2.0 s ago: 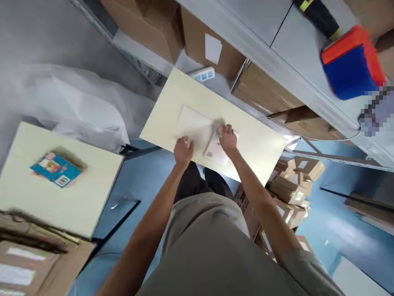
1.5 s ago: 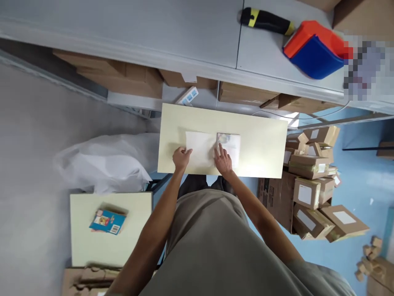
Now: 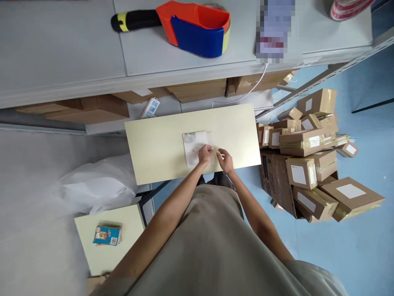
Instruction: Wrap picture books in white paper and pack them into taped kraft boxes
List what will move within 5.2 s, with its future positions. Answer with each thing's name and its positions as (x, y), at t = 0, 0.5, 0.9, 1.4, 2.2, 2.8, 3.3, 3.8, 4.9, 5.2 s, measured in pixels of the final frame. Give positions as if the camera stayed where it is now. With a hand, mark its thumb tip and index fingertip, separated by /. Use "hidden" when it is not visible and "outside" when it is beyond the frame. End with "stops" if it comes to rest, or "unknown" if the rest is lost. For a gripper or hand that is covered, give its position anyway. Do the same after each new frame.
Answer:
picture book with pale pink cover: (195, 148) (195, 148) (196, 147) (188, 149) (157, 150) (145, 138) (143, 141) stops
white wrapping paper sheet: (199, 148) (201, 146) (200, 146) (187, 149) (155, 151) (143, 139) (142, 142) stops
small kraft box: hidden hidden hidden hidden hidden hidden hidden (134, 278) (134, 278) (143, 276)
left hand: (212, 150)/(213, 147) (202, 150)/(202, 145) (205, 156)/(198, 147) (195, 154)/(192, 148) (148, 155)/(150, 153) (138, 145)/(136, 143) (132, 172)/(135, 166) (141, 249)/(142, 241) outside outside
right hand: (216, 151)/(216, 149) (205, 146)/(202, 143) (205, 146)/(206, 144) unknown

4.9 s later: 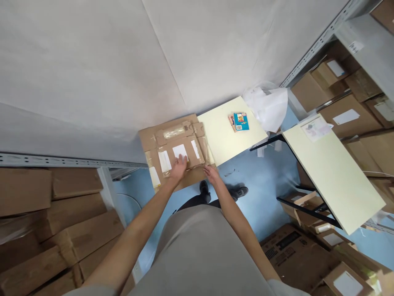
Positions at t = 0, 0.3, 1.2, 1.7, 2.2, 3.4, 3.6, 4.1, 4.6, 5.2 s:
small kraft box: (201, 153) (217, 159) (280, 184) (312, 187) (337, 176) (347, 163) (357, 166) (354, 169) (368, 169) (358, 169)
flattened kraft box with white labels: (179, 154) (170, 148) (175, 153) (175, 153) hidden hidden hidden hidden hidden hidden
left hand: (186, 171)/(186, 156) (173, 165)/(175, 152) (249, 152)/(247, 146) (321, 163)/(307, 160) (351, 152)/(337, 150) (357, 145)/(346, 145) (373, 148)/(354, 149) (372, 157)/(355, 153) (384, 160)/(372, 156) (362, 156)/(364, 155)

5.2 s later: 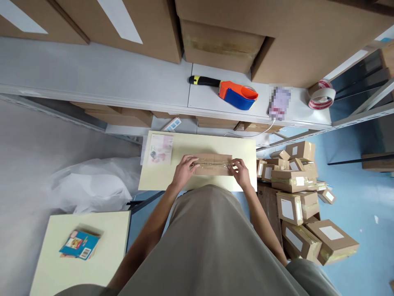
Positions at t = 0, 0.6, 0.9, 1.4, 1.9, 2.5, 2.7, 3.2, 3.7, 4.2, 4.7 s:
orange and blue tape dispenser: (238, 95) (238, 95) (238, 95) (238, 95) (235, 95) (228, 124) (222, 146) (212, 167) (204, 178) (208, 177) (210, 168)
left hand: (197, 164)/(199, 159) (198, 165)/(200, 161) (198, 165)/(200, 161) (198, 164)/(199, 162) (224, 120)/(226, 116) (215, 147)/(214, 141) (210, 167)/(208, 163) (185, 167)/(191, 161) (179, 167)/(184, 170) (174, 162)/(178, 166) (191, 161)/(194, 165)
right hand: (230, 165)/(228, 160) (231, 166)/(228, 163) (231, 167)/(228, 164) (230, 166)/(229, 166) (239, 107)/(242, 97) (223, 138)/(227, 132) (215, 162)/(218, 155) (205, 179)/(211, 172) (195, 186)/(207, 183) (193, 177)/(216, 183) (190, 166)/(214, 175)

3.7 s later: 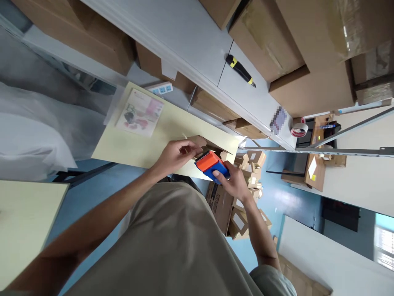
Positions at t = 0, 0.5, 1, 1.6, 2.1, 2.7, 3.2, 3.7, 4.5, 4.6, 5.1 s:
small kraft box: (208, 149) (208, 149) (203, 152) (201, 153) (205, 158) (214, 161) (214, 162) (214, 164) (213, 161) (212, 162) (224, 164)
orange and blue tape dispenser: (212, 165) (226, 166) (232, 159) (225, 160) (215, 158) (242, 174) (229, 170) (229, 172) (227, 169) (227, 169) (238, 159)
left hand: (202, 150)/(198, 153) (188, 140)/(186, 146) (187, 143)/(187, 148) (195, 158)/(190, 138) (206, 162)/(212, 146) (200, 161)/(207, 146) (205, 166)/(212, 149) (209, 173)/(220, 154) (207, 171)/(217, 153) (206, 171)/(217, 153) (222, 172)/(228, 152)
right hand: (212, 172)/(218, 172) (222, 164)/(238, 174) (224, 153)/(241, 166) (215, 154)/(234, 166) (210, 157)/(229, 167) (239, 171)/(249, 179) (230, 169)/(236, 171) (236, 172)/(238, 175) (229, 172)/(230, 172) (227, 171)/(228, 172) (244, 165)/(243, 166)

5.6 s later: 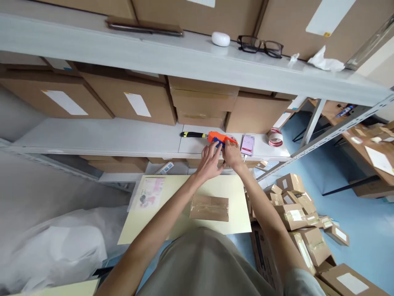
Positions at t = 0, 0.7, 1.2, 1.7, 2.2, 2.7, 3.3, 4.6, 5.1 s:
picture book with pale pink cover: (150, 194) (150, 194) (150, 194) (150, 194) (150, 194) (150, 194) (150, 194) (153, 196) (162, 194)
white wrapping paper sheet: (148, 194) (148, 194) (148, 194) (148, 194) (148, 194) (148, 194) (148, 194) (153, 196) (162, 194)
small kraft box: (209, 208) (211, 206) (211, 207) (203, 199) stops
left hand: (223, 164)/(223, 144) (197, 207)/(194, 207) (197, 207)/(195, 215) (187, 221)/(190, 215) (190, 201)/(190, 196) (189, 202)/(186, 204) (184, 200)/(181, 203) (141, 199)/(142, 200) (151, 196)/(154, 198)
right hand: (225, 149)/(225, 143) (225, 206)/(228, 204) (226, 206)/(224, 210) (222, 218)/(218, 212) (221, 200)/(218, 198) (221, 198)/(219, 205) (223, 195)/(224, 199) (156, 197)/(159, 198) (162, 198)/(168, 193)

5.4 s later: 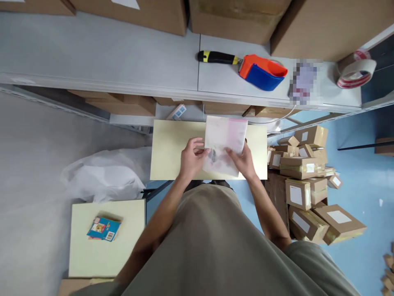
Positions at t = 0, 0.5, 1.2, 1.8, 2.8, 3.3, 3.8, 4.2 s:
picture book with pale pink cover: (224, 146) (234, 137) (219, 146) (216, 149) (226, 148) (226, 148) hidden hidden
white wrapping paper sheet: (224, 146) (235, 137) (219, 146) (216, 149) (226, 148) (226, 148) hidden hidden
left hand: (210, 149)/(204, 141) (232, 145)/(228, 148) (225, 152)/(222, 158) (215, 158)/(217, 156) (215, 155)/(216, 148) (216, 153)/(208, 134) (214, 148)/(213, 146) (213, 147)/(214, 145)
right hand: (227, 148)/(229, 140) (243, 140)/(238, 136) (229, 148)/(224, 144) (226, 152)/(223, 149) (241, 153)/(238, 147) (237, 152)/(236, 146) (237, 149)/(236, 145) (238, 146)/(237, 146)

